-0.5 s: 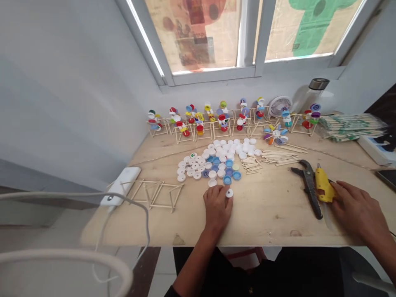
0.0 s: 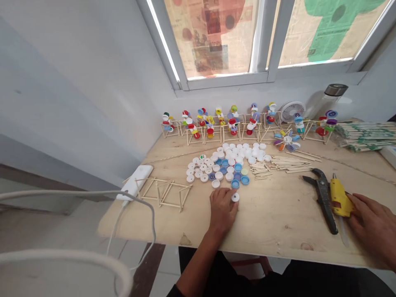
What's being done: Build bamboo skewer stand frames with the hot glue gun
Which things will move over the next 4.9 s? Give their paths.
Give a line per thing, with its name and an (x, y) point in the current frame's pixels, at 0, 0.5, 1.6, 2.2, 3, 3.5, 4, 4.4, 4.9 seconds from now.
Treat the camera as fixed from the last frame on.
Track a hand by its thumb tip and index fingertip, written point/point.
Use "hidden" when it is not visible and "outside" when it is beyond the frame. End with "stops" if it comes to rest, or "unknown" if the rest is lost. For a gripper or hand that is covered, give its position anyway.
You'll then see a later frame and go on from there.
yellow hot glue gun: (339, 198) (339, 199) (345, 197) (344, 211) (332, 216) (330, 216) (322, 217) stops
left hand: (235, 203)/(238, 191) (214, 193)/(216, 183) (234, 191)/(235, 189) (243, 183)/(244, 186) (246, 181)/(247, 183) (241, 181)/(242, 181) (224, 172)/(225, 172) (228, 172)/(228, 171) (223, 173)/(224, 171)
right hand: (349, 211)/(346, 198) (348, 210)/(346, 197) (357, 211)/(354, 201) (345, 228)/(342, 209) (335, 233)/(330, 213) (333, 233)/(327, 212) (325, 233)/(320, 211) (325, 234)/(320, 212) (324, 237)/(318, 212)

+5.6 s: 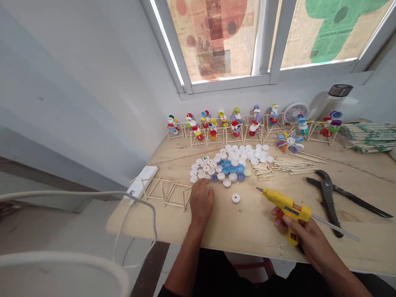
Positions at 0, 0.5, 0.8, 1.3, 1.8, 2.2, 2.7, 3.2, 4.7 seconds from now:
yellow hot glue gun: (290, 208) (289, 207) (287, 207) (274, 202) (270, 205) (271, 208) (280, 208) (306, 204) (307, 204)
left hand: (208, 189)/(210, 181) (209, 190)/(211, 186) (218, 201)/(222, 197) (224, 206)/(227, 201) (236, 204)/(236, 196) (241, 204)/(240, 193) (241, 202)/(243, 194) (259, 184)/(262, 185) (262, 156)/(262, 157)
right hand: (284, 215)/(275, 212) (282, 214)/(275, 211) (280, 214)/(273, 212) (268, 209)/(264, 212) (264, 212)/(260, 213) (264, 216)/(260, 208) (272, 212)/(268, 211) (297, 205)/(291, 204) (299, 206)/(291, 204)

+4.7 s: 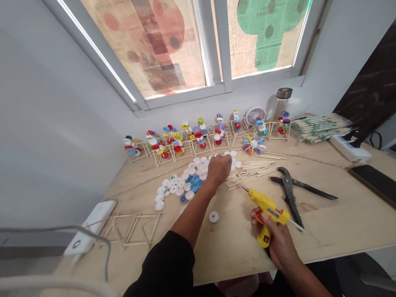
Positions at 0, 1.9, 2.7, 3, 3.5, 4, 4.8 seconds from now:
yellow hot glue gun: (270, 209) (271, 209) (269, 210) (269, 210) (264, 211) (263, 210) (262, 222)
short bamboo stick: hidden hidden (223, 186) (213, 233) outside outside (219, 222)
right hand: (262, 214)/(257, 211) (262, 214)/(257, 213) (261, 215)/(256, 212) (259, 215)/(256, 214) (255, 216)/(253, 212) (253, 216)/(251, 211) (251, 229)/(250, 227)

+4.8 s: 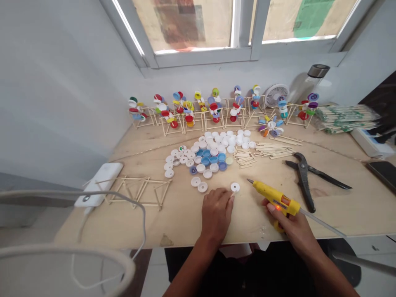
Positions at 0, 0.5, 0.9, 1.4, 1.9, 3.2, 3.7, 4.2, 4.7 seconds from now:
yellow hot glue gun: (278, 200) (271, 212) (267, 216) (264, 218) (262, 217) (271, 213) (273, 212) stops
short bamboo stick: (232, 195) (229, 192) (232, 195) (231, 195) (231, 195) (229, 193) (228, 191) stops
left hand: (231, 197)/(235, 194) (229, 198)/(230, 190) (230, 199)/(235, 195) (230, 198)/(235, 196) (230, 199)/(235, 197) (228, 198)/(231, 190) (226, 194)/(228, 191) stops
right hand: (268, 204)/(263, 203) (258, 216)/(259, 216) (255, 221)/(257, 223) (253, 221)/(260, 227) (253, 220)/(259, 226) (258, 216)/(258, 216) (259, 214)/(258, 213) (260, 214)/(261, 219) (262, 213)/(264, 222)

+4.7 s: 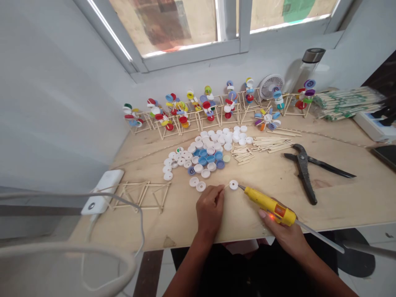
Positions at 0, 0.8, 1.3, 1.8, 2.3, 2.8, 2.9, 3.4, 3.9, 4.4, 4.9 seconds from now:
yellow hot glue gun: (273, 207) (276, 204) (275, 205) (275, 204) (275, 205) (274, 201) (272, 198) (253, 180) (247, 179) stops
right hand: (260, 209)/(263, 218) (262, 208)/(260, 205) (261, 208)/(261, 207) (261, 208)/(260, 206) (261, 208)/(259, 205) (260, 204)/(258, 201) (259, 200)/(256, 198) (241, 185)/(239, 182) (236, 185)/(234, 179) stops

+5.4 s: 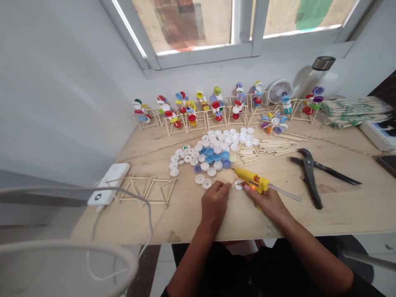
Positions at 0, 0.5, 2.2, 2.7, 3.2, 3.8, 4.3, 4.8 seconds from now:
yellow hot glue gun: (254, 180) (286, 188) hidden (300, 207) (292, 209) (270, 215) (265, 216) (263, 215)
white bottle cap with centre hole: (239, 185) (239, 185) (238, 185) (237, 189) (239, 192) stops
short bamboo stick: (233, 184) (233, 187) hidden (243, 197) (248, 189) (247, 188) stops
left hand: (226, 189)/(232, 187) (230, 196)/(234, 186) (234, 201)/(238, 189) (230, 196)/(241, 179) (241, 199)/(240, 180) (240, 200)/(239, 190) stops
right hand: (244, 185)/(241, 183) (274, 193)/(267, 190) unknown

